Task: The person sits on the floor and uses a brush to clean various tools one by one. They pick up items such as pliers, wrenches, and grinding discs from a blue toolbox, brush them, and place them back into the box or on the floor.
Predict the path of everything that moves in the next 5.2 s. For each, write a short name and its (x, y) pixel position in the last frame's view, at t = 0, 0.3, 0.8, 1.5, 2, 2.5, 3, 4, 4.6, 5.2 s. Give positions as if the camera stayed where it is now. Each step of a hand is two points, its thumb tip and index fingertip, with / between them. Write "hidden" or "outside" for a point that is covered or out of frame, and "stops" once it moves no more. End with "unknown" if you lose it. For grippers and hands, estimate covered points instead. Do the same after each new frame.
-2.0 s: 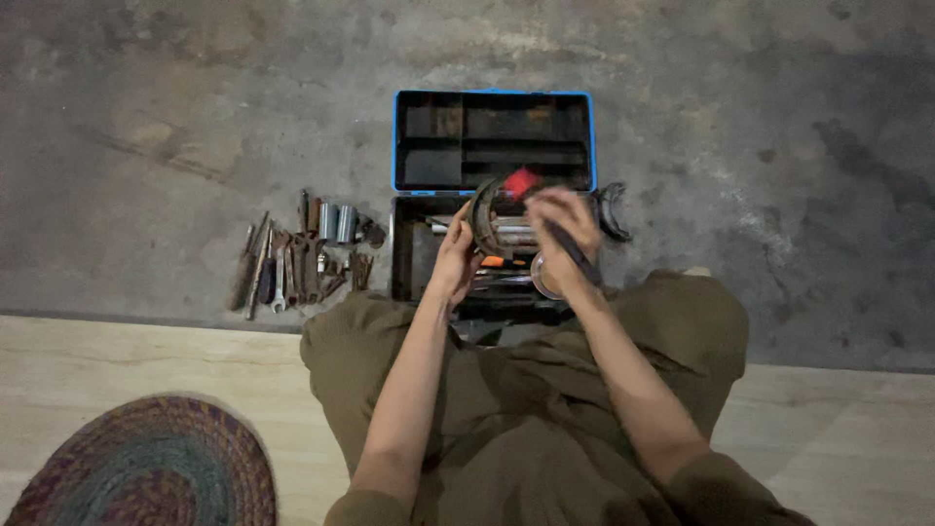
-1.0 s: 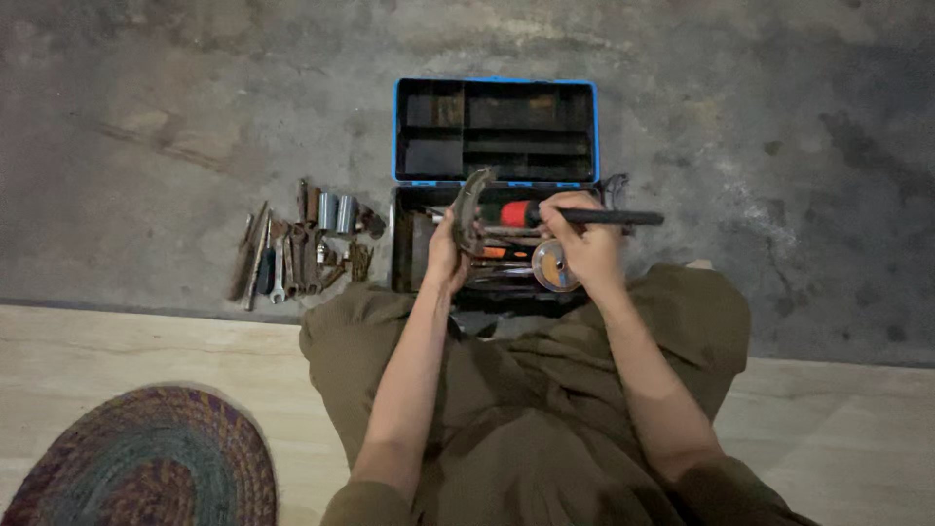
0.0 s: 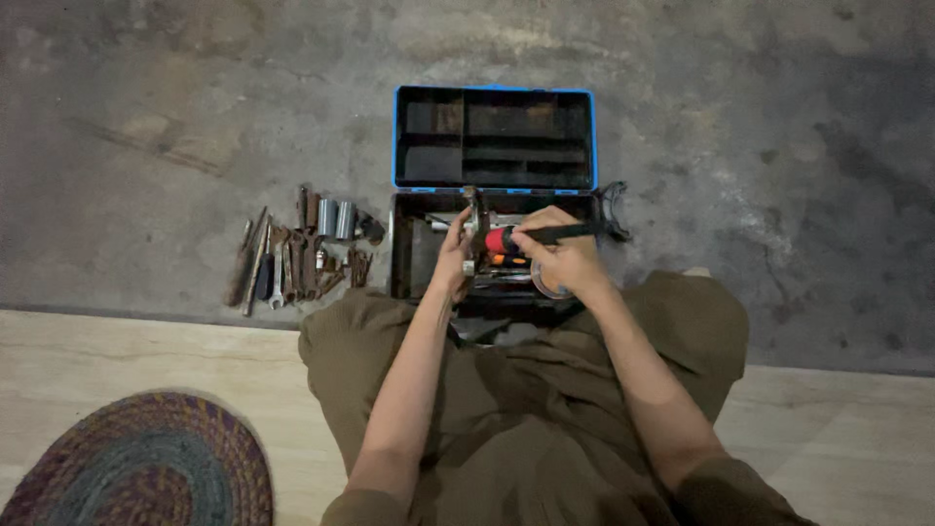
black brush with red collar: (541, 234) (543, 228) (539, 220) (546, 246) (542, 243) (522, 265) (545, 248) (569, 243) (578, 213) (593, 193)
curved metal brake shoe: (476, 228) (477, 221) (485, 232) (491, 234) (479, 223) (466, 217) (470, 219) (474, 227) (494, 231) (500, 229)
left hand: (472, 226)/(474, 207) (463, 217)/(478, 207) (475, 226)/(496, 230) (480, 222)/(499, 210) (473, 211)/(485, 212) (451, 212)/(468, 191) (455, 206)/(473, 190) (460, 213)/(486, 206) (489, 241)/(505, 228) (492, 242)/(500, 226)
right hand: (514, 237)/(519, 228) (518, 230)/(524, 218) (519, 226)/(522, 210) (519, 239)/(529, 234) (516, 245)/(522, 231) (499, 268)/(506, 258) (521, 241)/(527, 229) (541, 239)/(539, 241) (547, 213)/(545, 218) (575, 184)/(584, 183)

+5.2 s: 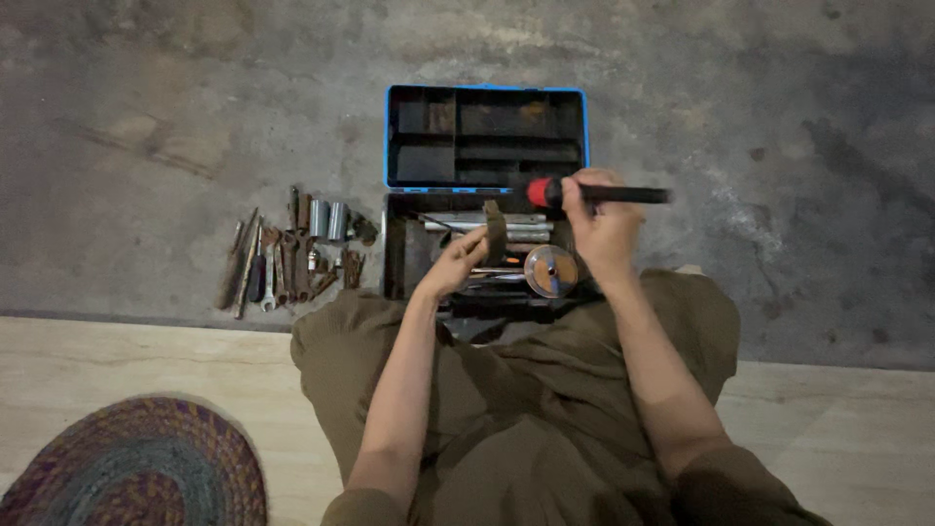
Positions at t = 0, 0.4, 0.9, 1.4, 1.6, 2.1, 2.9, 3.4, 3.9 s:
black brush with red collar: (587, 193) (577, 193) (597, 197) (593, 245) (611, 228) (742, 175) (598, 237) (581, 249) (601, 222)
curved metal brake shoe: (495, 231) (495, 233) (481, 226) (457, 204) (463, 210) (560, 169) (584, 191) (569, 209) (590, 198)
left hand: (487, 244)/(494, 227) (490, 245)/(500, 232) (476, 227)/(489, 214) (446, 197)/(453, 193) (450, 201)/(463, 196) (539, 171)/(552, 172) (554, 194)/(539, 193) (533, 233)/(529, 219) (555, 203)/(553, 188)
right hand: (569, 184)/(578, 183) (559, 184)/(569, 183) (571, 183)/(571, 174) (570, 232)/(570, 226) (592, 216)/(590, 209) (736, 154)/(723, 161) (586, 220)/(581, 216) (563, 244)/(563, 248) (593, 200)/(593, 212)

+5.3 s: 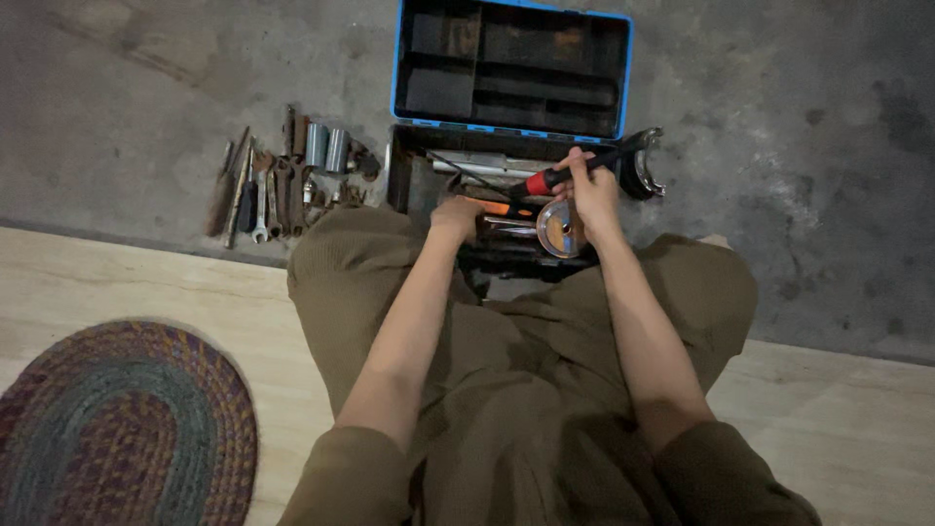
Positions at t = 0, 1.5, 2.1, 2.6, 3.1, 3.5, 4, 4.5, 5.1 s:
black brush with red collar: (576, 165) (548, 187) (630, 128) (601, 118) (595, 123) (643, 87) (634, 96) (591, 123) (606, 50)
rusty long-handled pincers: (479, 209) (517, 160) (510, 160) (517, 162) (518, 163) (511, 165) (517, 156) (517, 160) (530, 166)
left hand: (472, 238)/(479, 220) (508, 166)/(511, 156) (514, 169)/(518, 155) (500, 152)/(520, 149) (499, 157)/(524, 145) (512, 166)/(519, 141) (505, 157)/(518, 141) (502, 156)/(522, 154) (520, 179)/(531, 165)
right hand: (578, 152)/(562, 168) (523, 174)/(520, 175) (618, 107)/(608, 110) (589, 93)/(583, 109) (575, 103)/(569, 114) (630, 52)/(606, 77) (605, 66)/(599, 87) (562, 95)/(569, 103) (576, 33)/(596, 64)

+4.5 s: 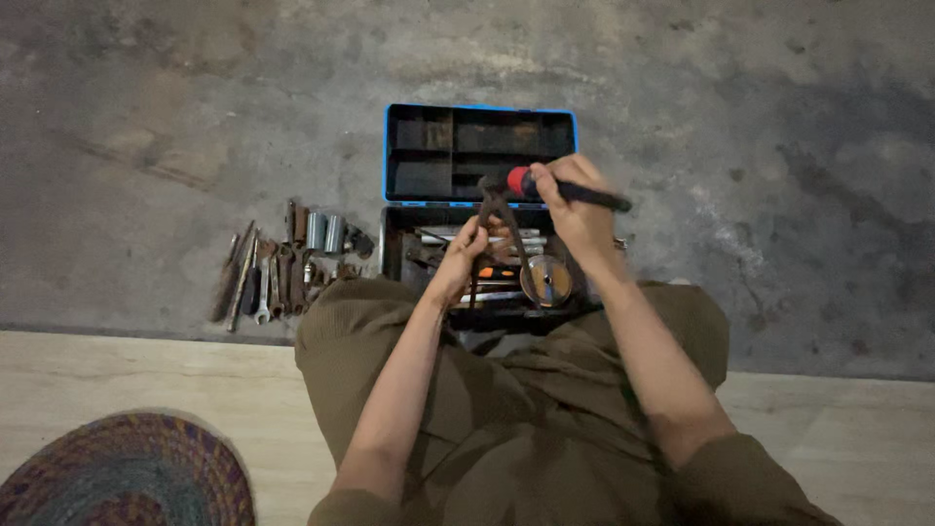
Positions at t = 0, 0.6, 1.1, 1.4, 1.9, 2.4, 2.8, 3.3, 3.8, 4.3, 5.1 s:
black brush with red collar: (562, 190) (563, 134) (578, 122) (601, 141) (558, 215) (532, 233) (526, 242) (518, 261) (532, 268) (546, 242) (549, 214)
rusty long-handled pincers: (495, 229) (506, 235) (506, 238) (501, 236) (477, 238) (461, 240) (461, 244) (456, 237) (458, 240) (465, 249) (472, 266)
left hand: (482, 226)/(499, 224) (498, 247)/(506, 233) (497, 246)/(505, 230) (486, 234)/(501, 225) (464, 224)/(479, 212) (463, 220)/(476, 210) (459, 217)/(475, 213) (423, 202)/(467, 194) (456, 216)/(471, 201) (454, 218)/(477, 209) (477, 237)/(485, 224)
right hand: (536, 170)/(541, 176) (538, 122)/(556, 145) (552, 103)/(553, 141) (595, 112)/(569, 138) (536, 195)/(531, 203) (508, 223)/(510, 218) (505, 228)/(507, 225) (490, 267)/(494, 251) (518, 269)/(514, 264) (528, 241)/(529, 236) (532, 207)/(531, 205)

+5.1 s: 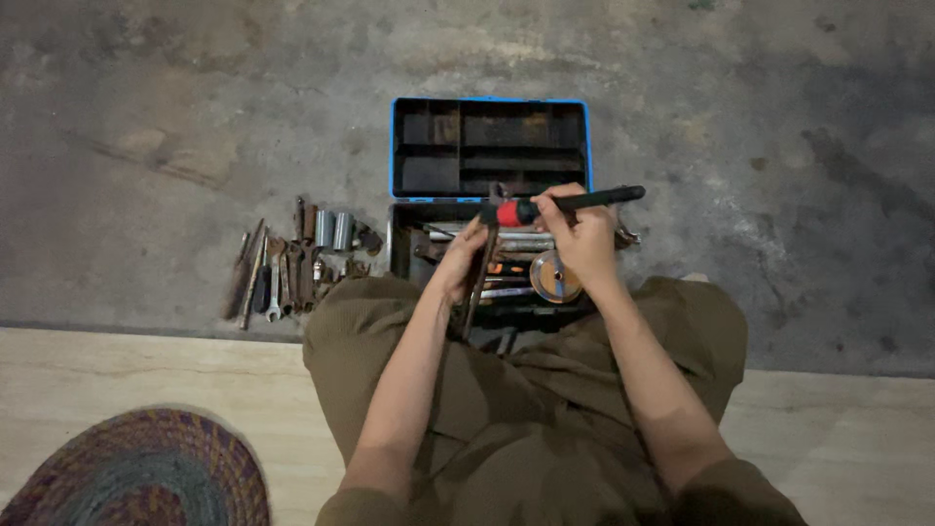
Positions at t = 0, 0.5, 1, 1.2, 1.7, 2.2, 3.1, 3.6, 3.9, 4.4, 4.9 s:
black brush with red collar: (561, 205) (559, 207) (521, 277) (535, 258) (580, 207) (602, 201) (569, 221) (556, 222) (585, 234) (616, 229) (520, 243)
rusty long-handled pincers: (484, 256) (484, 253) (465, 244) (462, 244) (475, 241) (493, 243) (482, 232) (477, 235) (473, 230) (459, 229) (463, 228)
left hand: (488, 226)/(498, 212) (474, 218)/(495, 229) (464, 214)/(477, 212) (463, 198)/(479, 201) (479, 218)/(491, 222) (499, 248)/(503, 232) (434, 209)/(457, 176) (429, 212)/(460, 176) (424, 214)/(443, 177) (390, 217)/(429, 217) (408, 211)/(454, 208)
right hand: (544, 197)/(543, 195) (538, 205)/(539, 207) (500, 282)/(507, 273) (522, 260)/(523, 252) (558, 211)/(570, 192) (571, 200)/(573, 198) (547, 214)/(555, 212) (539, 219)/(542, 216) (571, 224)/(576, 226) (592, 221)/(599, 219) (511, 237)/(519, 230)

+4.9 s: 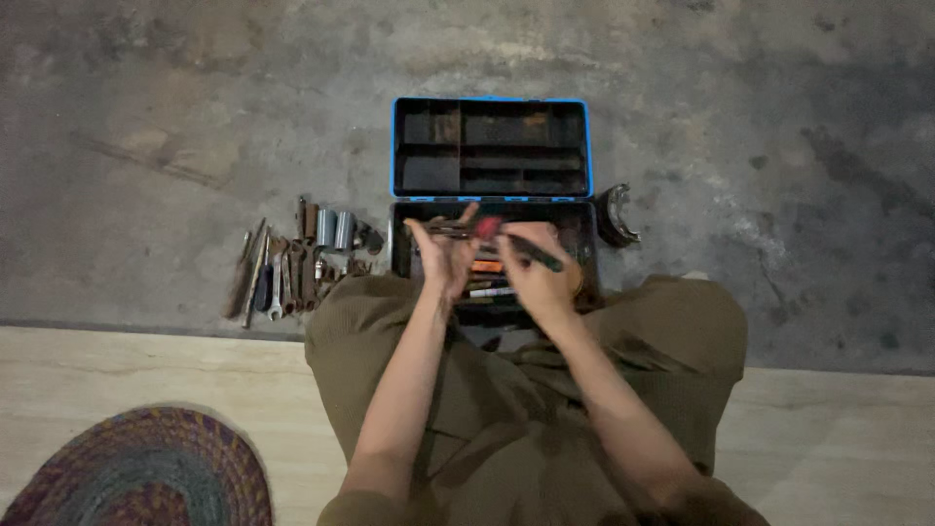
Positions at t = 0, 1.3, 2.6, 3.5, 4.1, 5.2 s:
black brush with red collar: (514, 244) (536, 217) (626, 183) (665, 211) (632, 248) (513, 255)
rusty long-handled pincers: (459, 231) (477, 237) (496, 220) (634, 196) (611, 245) (638, 218)
left hand: (404, 215)/(450, 211) (464, 220)/(451, 200) (489, 217)/(489, 206) (633, 189)/(625, 180) (523, 227)/(526, 227) (441, 277)/(448, 267)
right hand: (505, 238)/(512, 232) (527, 218)/(527, 211) (613, 178)/(614, 178) (646, 194)/(649, 206) (617, 236)/(615, 244) (500, 268)/(500, 259)

